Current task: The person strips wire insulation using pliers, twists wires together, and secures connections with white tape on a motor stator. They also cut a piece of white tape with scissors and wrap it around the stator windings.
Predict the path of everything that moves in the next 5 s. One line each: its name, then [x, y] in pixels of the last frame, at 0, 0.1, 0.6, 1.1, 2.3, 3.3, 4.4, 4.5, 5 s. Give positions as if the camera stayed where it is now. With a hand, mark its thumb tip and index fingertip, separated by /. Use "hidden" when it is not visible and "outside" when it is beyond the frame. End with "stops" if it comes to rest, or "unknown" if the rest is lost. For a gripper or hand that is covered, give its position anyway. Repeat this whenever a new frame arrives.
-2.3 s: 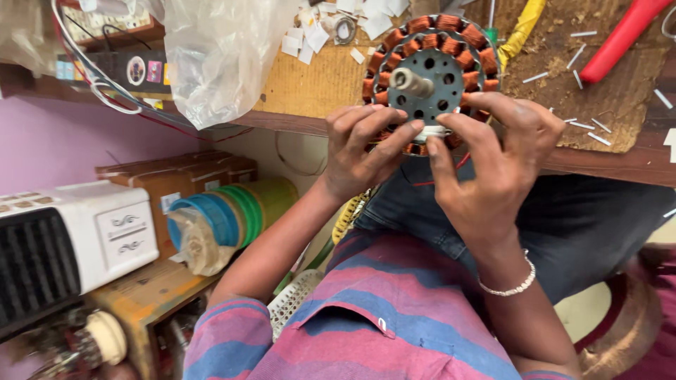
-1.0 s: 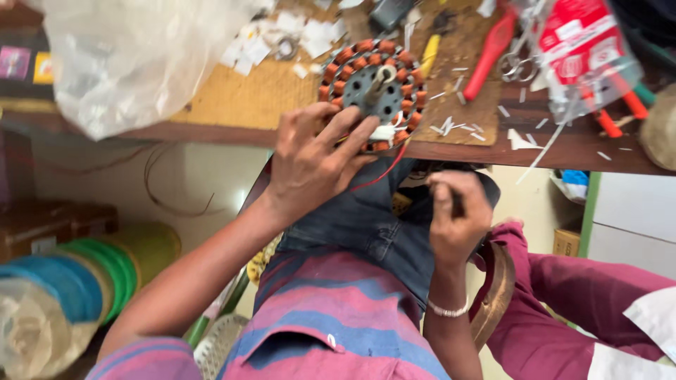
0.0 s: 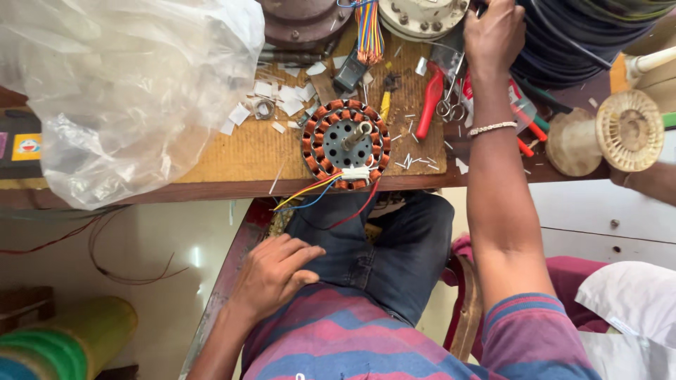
short yellow wire: hidden hidden hidden [416, 188] [388, 228] [403, 250] [400, 252] [403, 236] [418, 226]
left hand: [323, 280]/[318, 249] [318, 283]/[315, 251] [341, 287]/[341, 249] [395, 220]/[404, 191] [355, 256]/[352, 236] [356, 268]/[350, 267] [356, 272]/[345, 278] [332, 272]/[318, 285] [361, 154]/[337, 130]
right hand: [469, 6]/[490, 2] [467, 7]/[490, 2] outside/[604, 4] [448, 213]/[438, 210] [389, 229]/[379, 223] [423, 244]/[398, 246] [446, 240]/[434, 236] [461, 235]/[447, 232] [462, 230]/[452, 225]

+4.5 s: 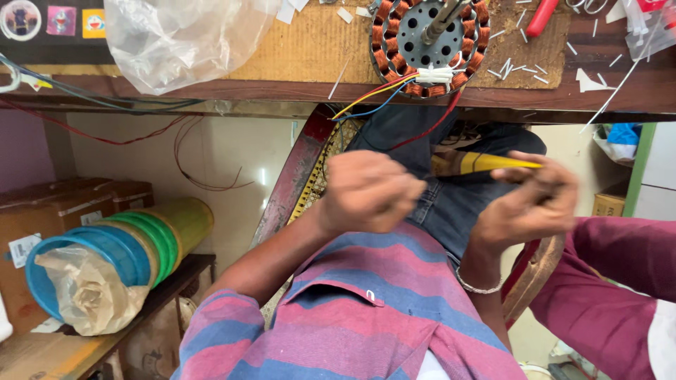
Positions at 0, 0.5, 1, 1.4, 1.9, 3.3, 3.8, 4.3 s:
motor stator with copper windings: [430, 38] [449, 40] [447, 45] stops
short yellow wire: [491, 161] [509, 158] [541, 162] [495, 155] [505, 137] [485, 134] outside hidden
left hand: [402, 179]/[385, 189] [470, 33]/outside [454, 47]/[447, 13] [443, 189]/[454, 148] [417, 135]/[428, 115] [427, 148]/[423, 144] [321, 118]/[327, 117] [317, 122]/[321, 122]
right hand: [576, 167]/[551, 165] [570, 169]/[555, 163] [604, 190]/[576, 186] [560, 158]/[529, 153] [545, 143]/[538, 133] [536, 121]/[541, 114] outside unknown

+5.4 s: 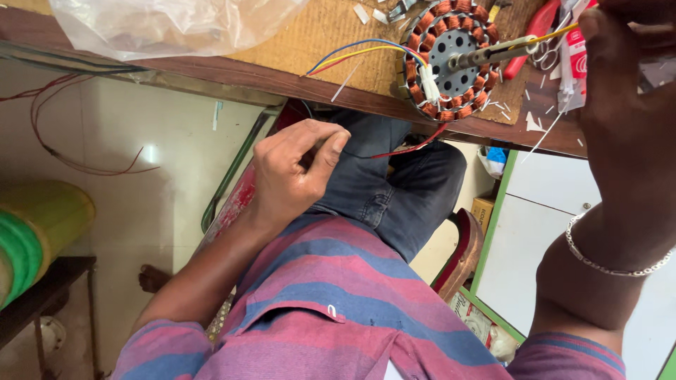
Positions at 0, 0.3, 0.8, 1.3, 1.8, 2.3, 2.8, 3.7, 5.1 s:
motor stator with copper windings: [452, 61] [452, 61] [454, 62] [447, 66] [460, 66] [450, 61] [443, 47] [435, 62] [462, 52]
short yellow wire: [555, 35] [555, 46] [547, 38] [515, 50] [529, 50] [526, 38] [523, 26] [495, 23] hidden
left hand: [341, 134]/[339, 134] [386, 123]/[379, 121] [441, 47]/[467, 9] [437, 51]/[451, 14] [457, 51]/[500, 1] [431, 38]/outside [430, 24]/outside [435, 23]/outside outside
right hand: [618, 76]/[606, 60] [603, 56]/[599, 44] [596, 54]/[596, 41] [541, 67]/[538, 55] [549, 58]/[561, 53] [520, 48]/[532, 43] [562, 21]/[536, 28] [467, 40]/[447, 14] [479, 23]/[482, 3]

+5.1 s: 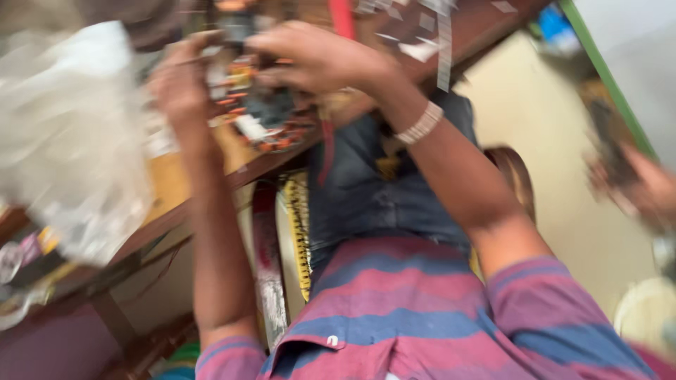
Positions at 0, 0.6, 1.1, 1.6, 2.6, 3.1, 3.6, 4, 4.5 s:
motor stator with copper windings: [269, 106] [263, 118] [263, 118] [252, 121] [268, 125] [266, 125] [266, 113] [268, 116] [270, 117]
short yellow wire: hidden [267, 70] [275, 79] [267, 73] [287, 58] [294, 58] [285, 57] [287, 68] [286, 74]
left hand: [183, 45]/[207, 37] [206, 58]/[211, 42] [213, 66]/[202, 42] [230, 90]/[230, 78] [268, 92]/[259, 87] [267, 91]/[260, 85] [252, 96]/[247, 85] [260, 96]/[256, 87] [260, 99]/[255, 89]
right hand: [262, 81]/[256, 66] [278, 56]/[283, 59] [279, 90]/[251, 100] [264, 82]/[244, 81] [266, 80]/[269, 80] [270, 86]/[248, 81] [278, 76]/[279, 82] [283, 80]/[263, 79] [296, 85]/[267, 75]

